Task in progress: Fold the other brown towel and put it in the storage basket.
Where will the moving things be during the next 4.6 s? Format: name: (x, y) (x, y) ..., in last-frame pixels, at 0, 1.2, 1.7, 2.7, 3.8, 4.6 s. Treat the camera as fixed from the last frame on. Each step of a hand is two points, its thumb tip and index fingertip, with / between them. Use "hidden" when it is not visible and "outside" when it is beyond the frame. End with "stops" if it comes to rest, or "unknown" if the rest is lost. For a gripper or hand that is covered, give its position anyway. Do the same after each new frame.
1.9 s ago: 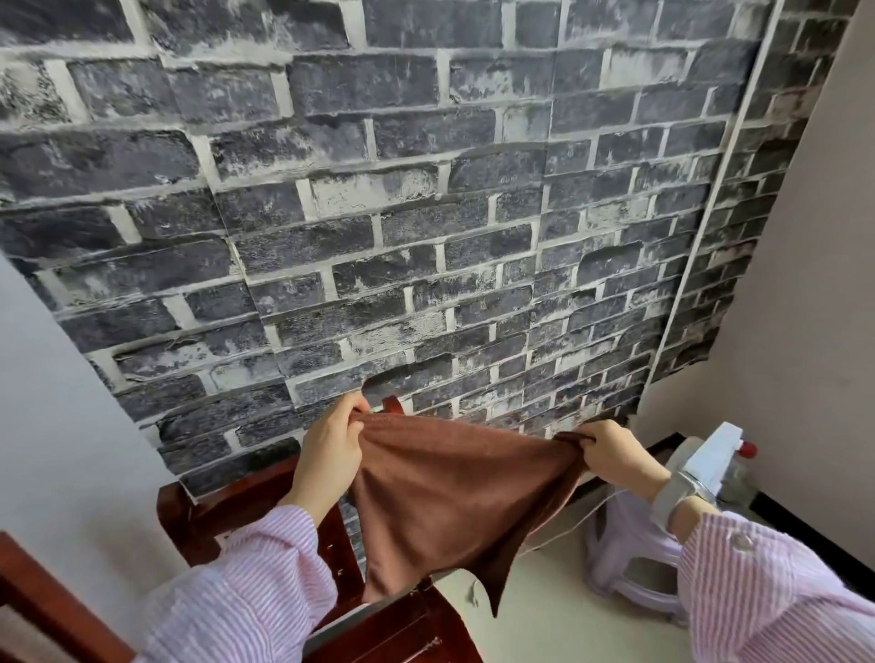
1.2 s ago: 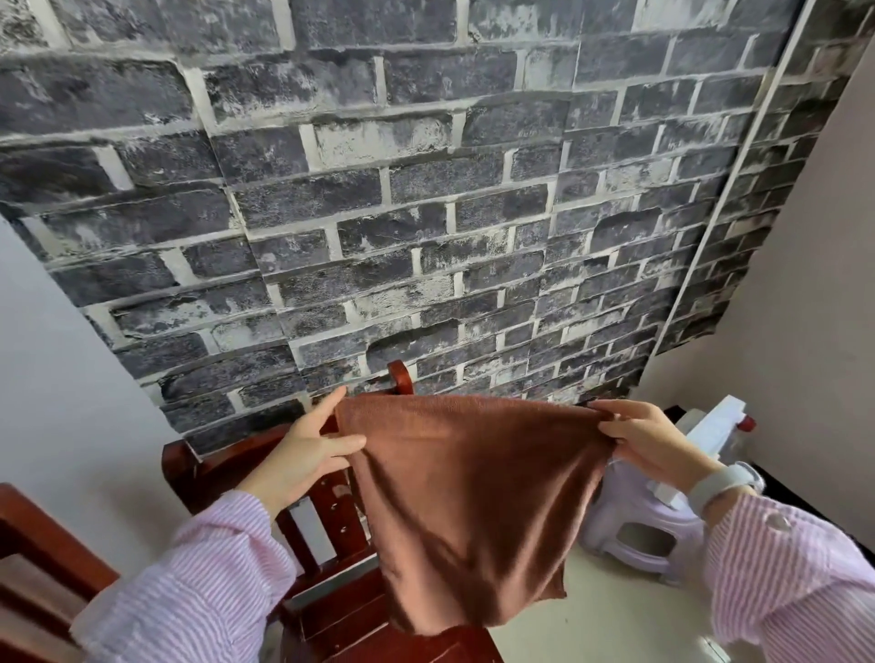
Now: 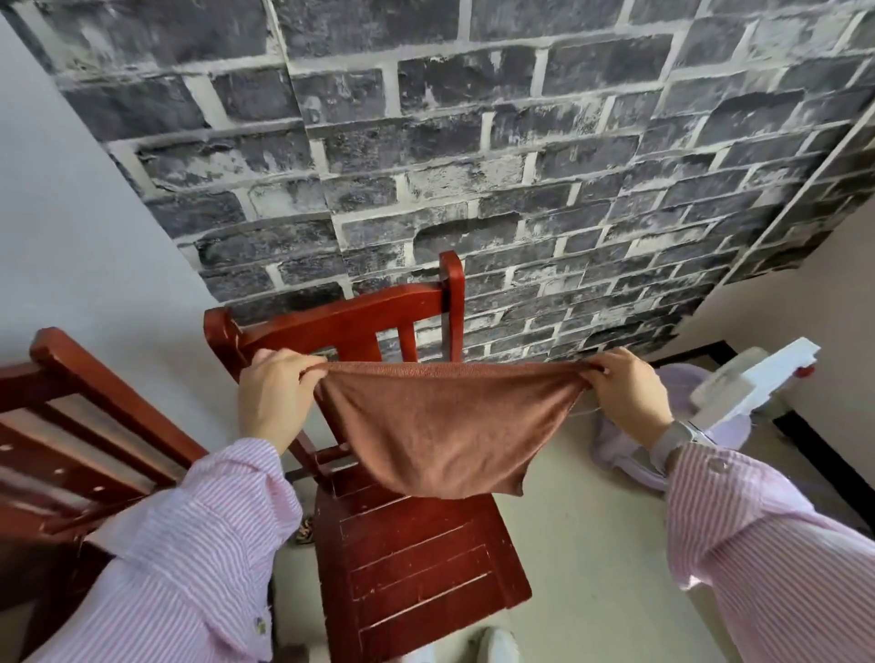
brown towel: (448, 424) (417, 546) (418, 543) (413, 543) (404, 556) (421, 469)
left hand: (314, 362)/(317, 357) (346, 587)/(350, 572) (356, 525)/(354, 517) (356, 482)/(358, 481) (295, 540)/(301, 532) (288, 438)/(295, 434)
right hand: (584, 364)/(576, 359) (506, 606)/(497, 603) (479, 511)/(483, 504) (476, 471)/(472, 468) (501, 509)/(499, 506) (554, 409)/(548, 399)

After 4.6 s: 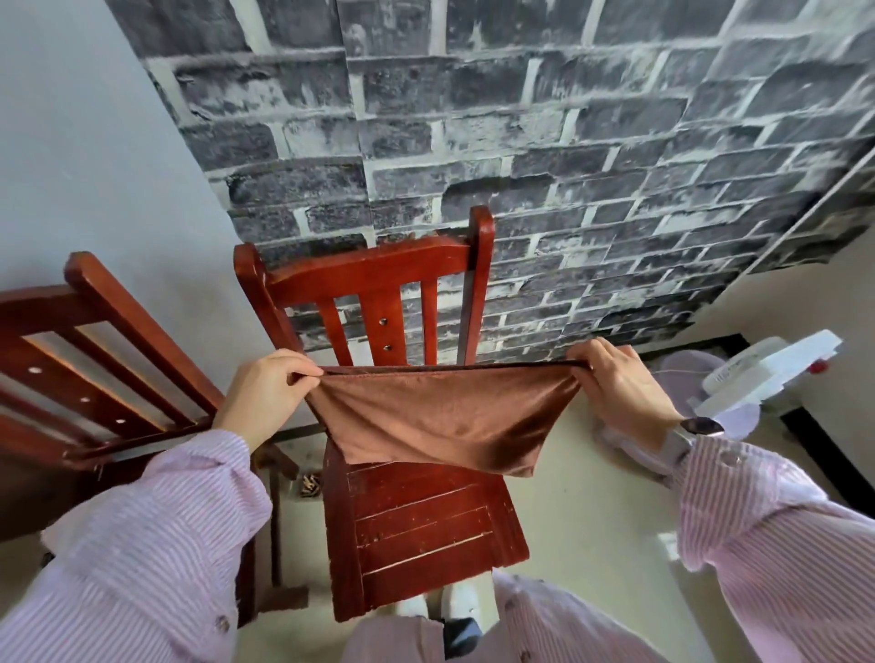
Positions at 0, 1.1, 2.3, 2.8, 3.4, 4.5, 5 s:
brown towel: (440, 414) (430, 407) (418, 377) (418, 500) (417, 499) (419, 483) (419, 485)
left hand: (313, 374)/(320, 372) (303, 369)/(302, 364) (290, 382)/(289, 379) (321, 588)/(330, 588) (350, 551)/(350, 557) (341, 457)/(337, 456) (342, 456)/(334, 457)
right hand: (577, 367)/(571, 357) (573, 361)/(573, 356) (538, 356)/(539, 354) (527, 552)/(521, 552) (501, 544)/(496, 544) (485, 435)/(485, 433) (481, 434)/(489, 430)

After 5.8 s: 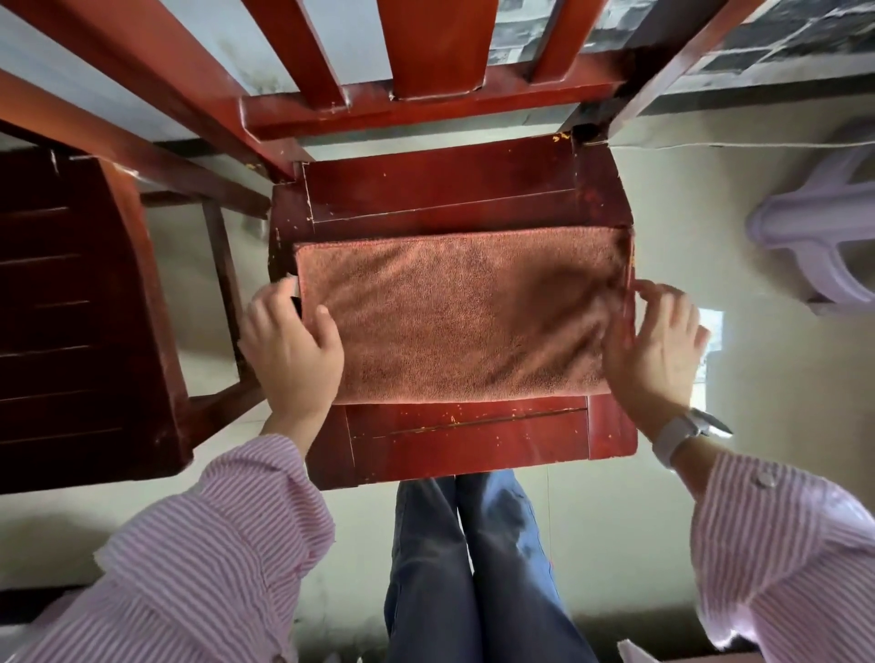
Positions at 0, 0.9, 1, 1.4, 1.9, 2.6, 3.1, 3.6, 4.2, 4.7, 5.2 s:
brown towel: (462, 316) (466, 315) (457, 315) (458, 314) (453, 314) (403, 322) (409, 314) (392, 321) (382, 321) (393, 316) (392, 318)
left hand: (320, 305)/(295, 283) (394, 308)/(372, 253) (407, 331)/(389, 278) (407, 334)/(383, 283) (408, 335)/(384, 284) (335, 355)/(359, 347) (375, 375)/(365, 372) (309, 389)/(317, 388) (337, 372)/(316, 327) (350, 331)/(319, 288) (309, 312)/(302, 309)
right hand: (616, 313)/(634, 285) (598, 293)/(602, 244) (598, 301)/(617, 250) (619, 282)/(626, 248) (609, 298)/(602, 317) (429, 269)/(409, 266) (366, 240)/(386, 235) (302, 243)/(299, 237) (373, 288)/(354, 252) (411, 304)/(400, 251) (425, 306)/(445, 299)

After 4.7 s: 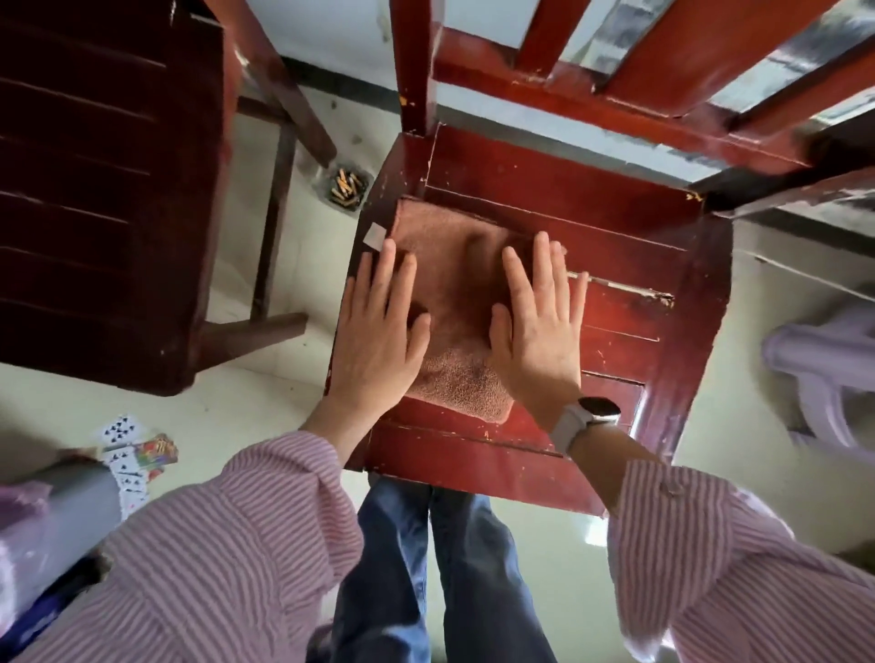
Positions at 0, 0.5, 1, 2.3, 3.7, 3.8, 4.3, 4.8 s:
brown towel: (455, 309) (450, 312) (478, 319) outside outside stops
left hand: (424, 309)/(407, 254) (388, 275)/(376, 269) (426, 287)/(405, 265) outside outside outside outside outside
right hand: (501, 304)/(510, 247) (510, 312)/(526, 311) (553, 338)/(572, 300) outside outside outside outside outside

